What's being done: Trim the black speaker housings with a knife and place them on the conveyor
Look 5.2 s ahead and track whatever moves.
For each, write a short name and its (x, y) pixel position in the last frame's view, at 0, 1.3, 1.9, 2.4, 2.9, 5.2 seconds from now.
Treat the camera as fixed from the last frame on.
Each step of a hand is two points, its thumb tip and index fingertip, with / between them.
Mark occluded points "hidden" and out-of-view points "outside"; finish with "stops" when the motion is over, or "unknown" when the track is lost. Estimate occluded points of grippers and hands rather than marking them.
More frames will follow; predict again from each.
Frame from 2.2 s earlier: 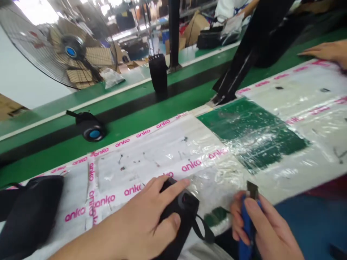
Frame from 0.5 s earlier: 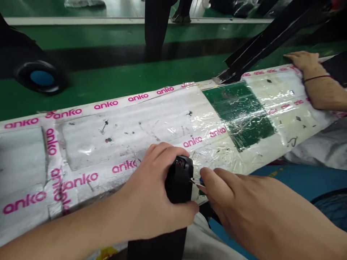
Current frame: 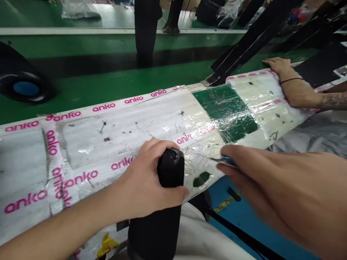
blue utility knife: (227, 161) hidden (199, 181) (199, 178) (199, 179) (225, 201)
black speaker housing: (162, 206) (178, 203) (178, 196) (176, 191) (178, 197) (163, 213)
left hand: (184, 186)/(181, 159) (190, 208)/(171, 160) (195, 205)/(179, 156) (192, 204)/(175, 162) (194, 201)/(175, 163) (183, 212)/(166, 177)

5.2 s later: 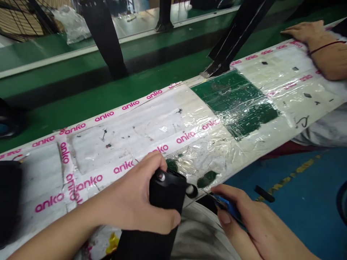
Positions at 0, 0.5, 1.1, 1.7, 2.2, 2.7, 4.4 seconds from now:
blue utility knife: (227, 205) (194, 190) (191, 191) (194, 191) (196, 191) (198, 191) (219, 200)
black speaker housing: (156, 217) (160, 213) (161, 210) (162, 225) (161, 221) (162, 214) (162, 214)
left hand: (178, 216)/(161, 180) (184, 217)/(170, 178) (179, 211)/(167, 180) (186, 210)/(170, 186) (176, 213)/(169, 178) (179, 215)/(171, 180) (161, 203)/(164, 158)
right hand: (226, 207)/(211, 194) (211, 198)/(189, 183) (222, 208)/(191, 184) (229, 209)/(204, 204) unknown

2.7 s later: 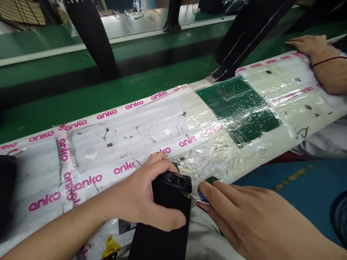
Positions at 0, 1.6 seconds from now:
blue utility knife: (201, 197) (224, 208)
left hand: (182, 222)/(174, 185) (163, 208)/(168, 162)
right hand: (216, 199)/(201, 198) (194, 214)/(195, 197)

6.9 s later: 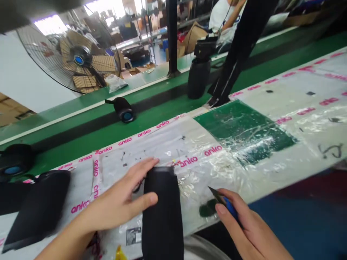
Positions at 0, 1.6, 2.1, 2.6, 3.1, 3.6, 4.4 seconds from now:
blue utility knife: (228, 204) (188, 200) (194, 200) (201, 201) (196, 206) (229, 209) (215, 201)
black speaker housing: (162, 213) (166, 206) (162, 209) (163, 210) (162, 209) (156, 206) (143, 207)
left hand: (153, 195)/(157, 162) (168, 226)/(164, 189) (169, 223)/(164, 188) (167, 226)/(164, 189) (169, 223)/(166, 189) (162, 217)/(163, 182) (157, 205)/(148, 179)
right hand: (217, 204)/(209, 192) (213, 216)/(185, 192) unknown

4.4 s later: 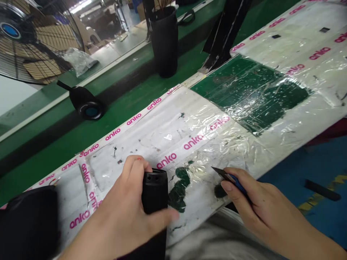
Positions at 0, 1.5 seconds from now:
blue utility knife: (234, 182) (203, 197)
black speaker housing: (152, 215) (175, 219)
left hand: (168, 205)/(150, 178) (196, 223)/(188, 185)
right hand: (225, 180)/(218, 178) (242, 218)/(201, 192)

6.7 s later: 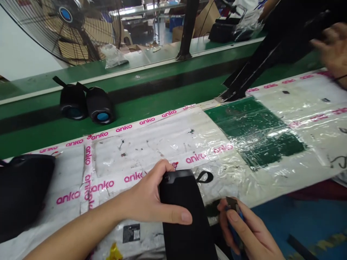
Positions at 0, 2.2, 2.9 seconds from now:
blue utility knife: (235, 224) (246, 209) (192, 212)
black speaker housing: (185, 217) (163, 239) (161, 235)
left hand: (192, 222)/(173, 182) (178, 241)/(164, 204) (169, 247)/(164, 204)
right hand: (228, 204)/(222, 211) (233, 215)/(228, 211) (198, 212)/(190, 205)

